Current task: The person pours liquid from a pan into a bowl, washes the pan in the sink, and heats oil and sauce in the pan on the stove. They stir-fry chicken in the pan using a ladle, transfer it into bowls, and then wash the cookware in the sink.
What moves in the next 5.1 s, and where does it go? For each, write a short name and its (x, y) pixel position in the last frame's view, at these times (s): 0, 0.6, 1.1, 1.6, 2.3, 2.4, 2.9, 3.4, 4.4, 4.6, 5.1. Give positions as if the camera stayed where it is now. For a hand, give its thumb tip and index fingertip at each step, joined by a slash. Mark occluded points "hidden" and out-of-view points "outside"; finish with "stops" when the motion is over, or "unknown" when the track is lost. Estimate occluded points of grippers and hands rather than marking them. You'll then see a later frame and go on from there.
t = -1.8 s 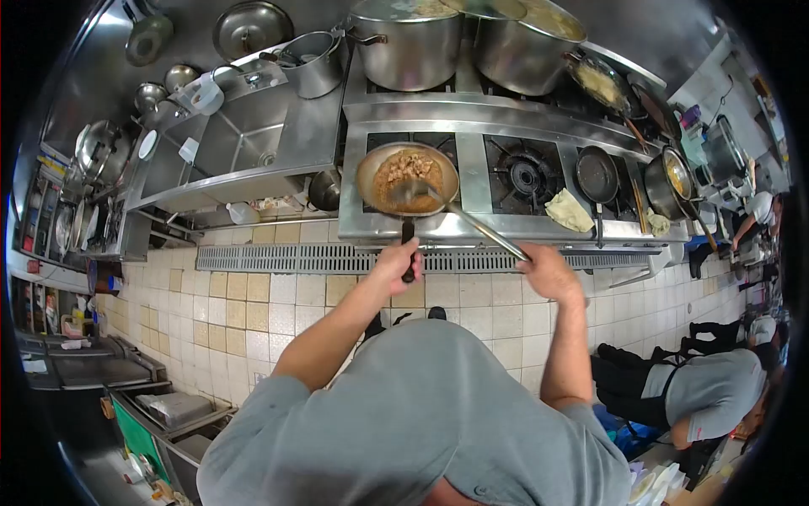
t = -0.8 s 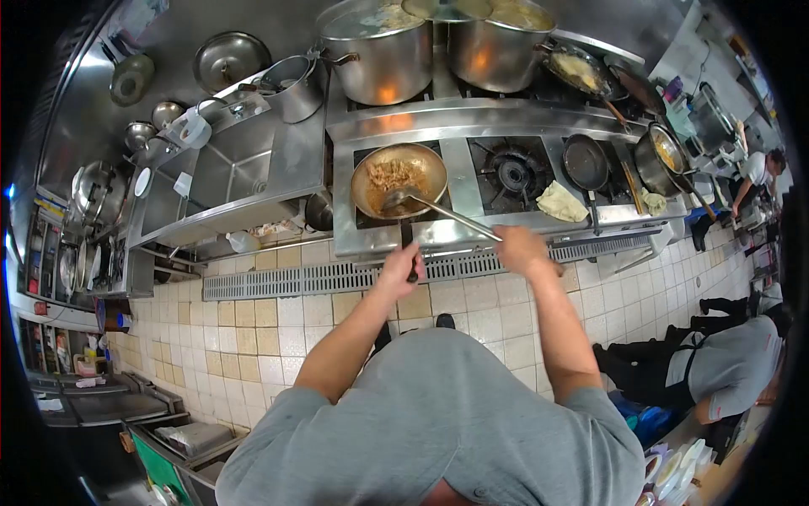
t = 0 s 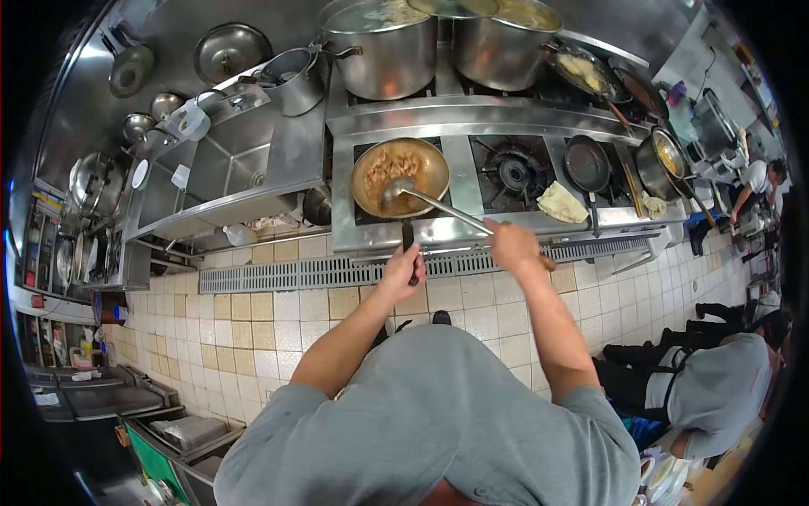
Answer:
frying pan with black handle and chicken: (399, 181) (393, 186) (396, 181) (401, 189) (409, 183) (408, 187) (410, 182) (406, 177) (409, 189) (407, 184) (410, 194)
long steel ladle: (450, 211) (461, 222) (451, 231) (447, 213) (453, 206) (450, 216) (475, 219) (447, 234) (475, 225) (456, 206) (475, 232)
left hand: (416, 245)/(416, 253) (414, 233)/(412, 244) (413, 235)/(414, 245) (414, 261)/(416, 268) (423, 256)/(423, 265) (419, 258)/(418, 269) (422, 232)/(421, 241) (420, 234)/(421, 243) (416, 240)/(416, 254) stops
right hand: (491, 240)/(490, 230) (515, 256)/(508, 243) (498, 276)/(495, 259) (485, 252)/(484, 236) (495, 239)/(492, 226) (486, 257)/(485, 243) (525, 249)/(517, 241) (488, 276)/(486, 261) (530, 255)/(519, 242) (499, 240)/(496, 225) (526, 258)/(518, 242)

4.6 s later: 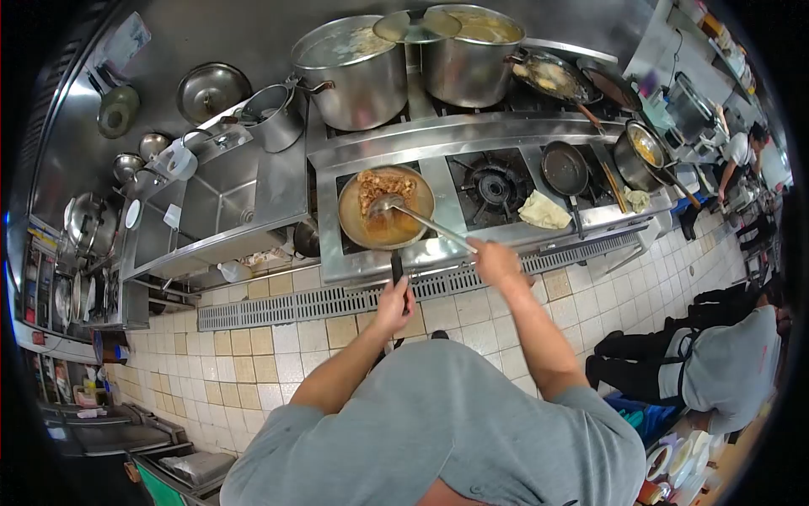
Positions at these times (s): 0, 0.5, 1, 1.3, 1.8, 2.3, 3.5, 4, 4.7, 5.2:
long steel ladle: (435, 226) (454, 250) (432, 251) (456, 244) (437, 249) (439, 229) (442, 247) (429, 237) (426, 234) (440, 217)
left hand: (404, 273)/(406, 284) (402, 266)/(403, 279) (404, 264)/(405, 272) (399, 262)/(402, 272) (403, 265)/(407, 274) (403, 265)/(407, 271) (401, 261)/(403, 269) (402, 278)/(404, 286) (404, 277)/(406, 284) (387, 274)/(402, 279)
right hand: (479, 255)/(476, 241) (506, 269)/(497, 255) (476, 292)/(475, 277) (515, 266)/(507, 254) (482, 293)/(481, 282) (481, 258)/(480, 246) (494, 272)/(492, 261) (469, 275)/(468, 263) (469, 265)/(466, 251) (467, 262)/(466, 245)

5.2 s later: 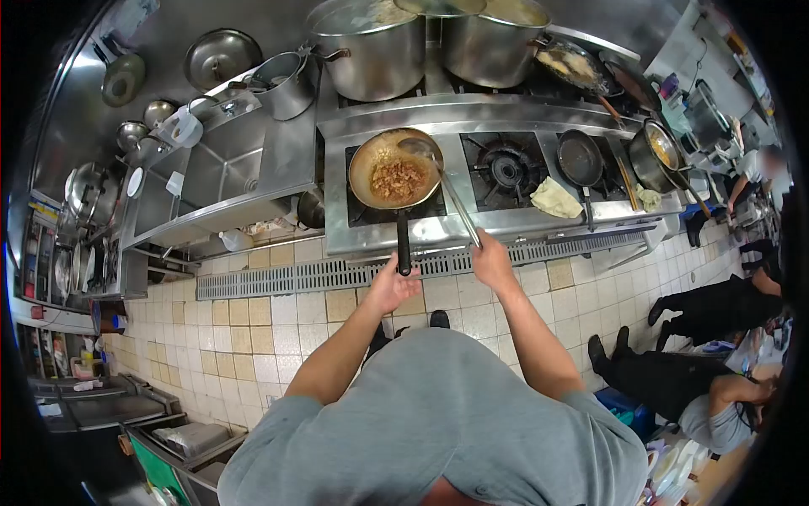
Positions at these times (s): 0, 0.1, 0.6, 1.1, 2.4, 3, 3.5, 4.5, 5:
frying pan with black handle and chicken: (397, 172) (396, 173) (398, 176) (399, 193) (394, 179) (390, 171) (405, 166) (411, 163) (412, 162)
long steel ladle: (453, 195) (441, 189) (444, 191) (448, 208) (457, 214) (425, 189) (406, 219) stops
wire skimmer with wooden handle: (580, 73) (580, 73) (580, 73) (580, 73) (580, 73) (580, 73) (580, 73) (617, 63) (602, 68)
left hand: (394, 250)/(409, 256) (387, 257)/(407, 265) (413, 229)/(411, 237) (412, 263)/(410, 272) (406, 231)/(404, 240) (393, 229)/(411, 237) (404, 241)/(421, 244) (400, 254)/(420, 251) (401, 254)/(420, 251)
right hand: (477, 243)/(477, 226) (463, 232)/(461, 215) (477, 238)/(481, 232) (489, 243)/(493, 235) (505, 243)/(502, 231) (445, 241)/(439, 214) (601, 153)/(579, 154) (632, 118)/(632, 119) (619, 111)/(621, 114)

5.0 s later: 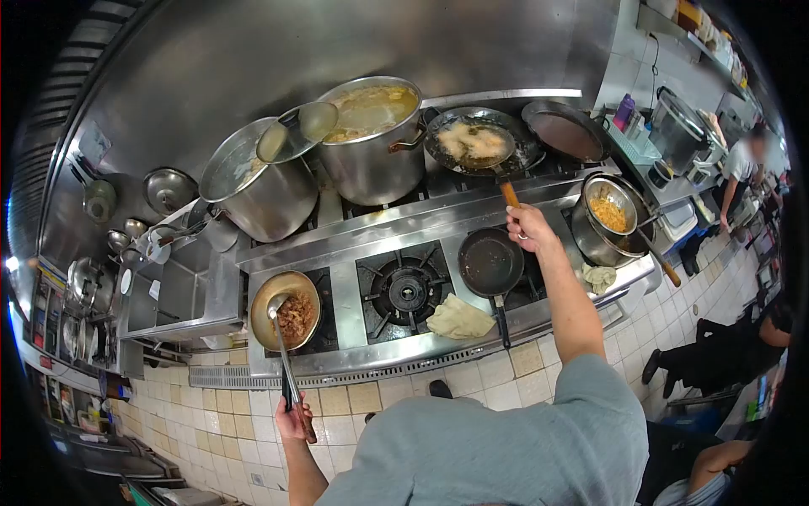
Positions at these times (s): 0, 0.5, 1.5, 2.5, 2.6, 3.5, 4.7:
frying pan with black handle and chicken: (284, 314) (285, 315) (288, 317) (261, 330) (251, 342) (248, 353) (240, 359)
long steel ladle: (286, 361) (283, 361) (289, 366) (260, 370) (267, 372) (286, 387) (281, 399)
wire skimmer with wooden handle: (485, 148) (489, 139) (623, 210) (605, 212) stops
batch of golden fried pieces: (471, 142) (482, 135) (623, 204) (608, 206) stops
left hand: (280, 394)/(299, 391) (280, 393)/(297, 391) (282, 394)/(301, 390) (284, 374)/(288, 382) (266, 387)/(269, 393) (264, 395)/(265, 403) (257, 391)/(256, 399)
right hand: (509, 205)/(512, 208) (508, 191)/(509, 196) (626, 283)/(621, 286) (275, 411)/(282, 410) (288, 430)/(293, 423) (314, 418)/(317, 406) (309, 433)/(310, 416)

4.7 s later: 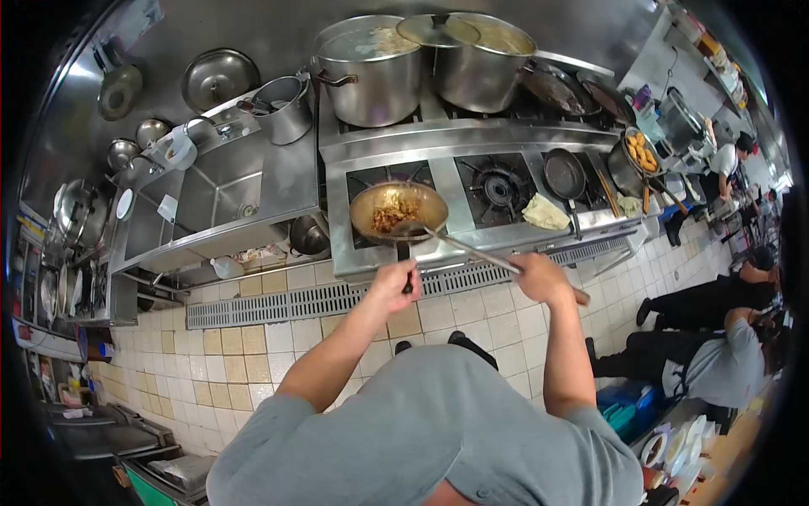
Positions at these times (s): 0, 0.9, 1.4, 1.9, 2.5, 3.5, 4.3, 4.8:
frying pan with black handle and chicken: (398, 215) (406, 219) (405, 209) (397, 217) (393, 205) (398, 199) (399, 209) (400, 210)
long steel ladle: (469, 249) (453, 241) (468, 246) (463, 256) (449, 249) (455, 222) (444, 227) (465, 243)
left hand: (415, 255)/(414, 266) (414, 287)/(411, 295) (413, 256)/(406, 268) (411, 260)/(411, 267) (410, 258)/(409, 266) (417, 253)/(416, 266) (415, 278)/(413, 285) (413, 255)/(411, 266)
right hand: (515, 274)/(509, 258) (482, 275)/(482, 264) (509, 267)/(500, 257) (511, 276)/(504, 262) (496, 284)/(490, 269) (497, 245)/(493, 237) (483, 260)/(480, 249) (511, 263)/(502, 252)

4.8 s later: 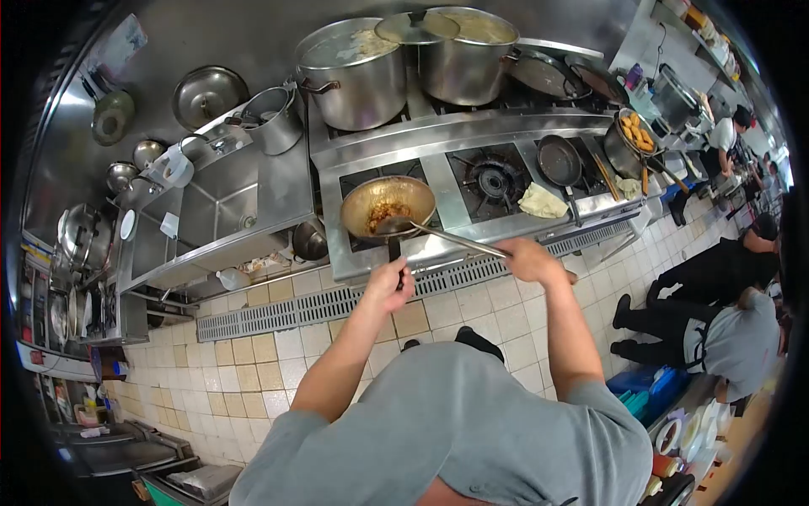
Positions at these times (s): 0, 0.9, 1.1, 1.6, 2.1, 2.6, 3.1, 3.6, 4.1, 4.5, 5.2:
frying pan with black handle and chicken: (388, 211) (389, 211) (385, 196) (388, 222) (382, 205) (389, 212) (388, 214) (387, 208) (387, 205) (389, 207) (388, 195)
long steel ladle: (456, 239) (430, 222) (431, 245) (460, 246) (433, 241) (433, 225) (450, 239) (435, 244) (427, 234) (447, 231) (426, 238)
left hand: (404, 255)/(402, 266) (408, 281)/(408, 288) (404, 254)/(405, 259) (408, 268)/(407, 277) (405, 262)/(405, 271) (409, 275)/(410, 284) (405, 252)/(404, 264) (410, 256)/(412, 267) (408, 268)/(408, 273) (408, 251)/(409, 259) (385, 257)/(402, 264)
right hand: (504, 256)/(494, 245) (472, 252)/(470, 241) (472, 281)/(473, 269) (513, 262)/(513, 255) (471, 283)/(472, 275) (472, 250)/(473, 242) (503, 254)/(501, 251) (483, 277)/(477, 267) (466, 270)/(463, 256) (496, 245)/(488, 239) (466, 270)/(466, 260)

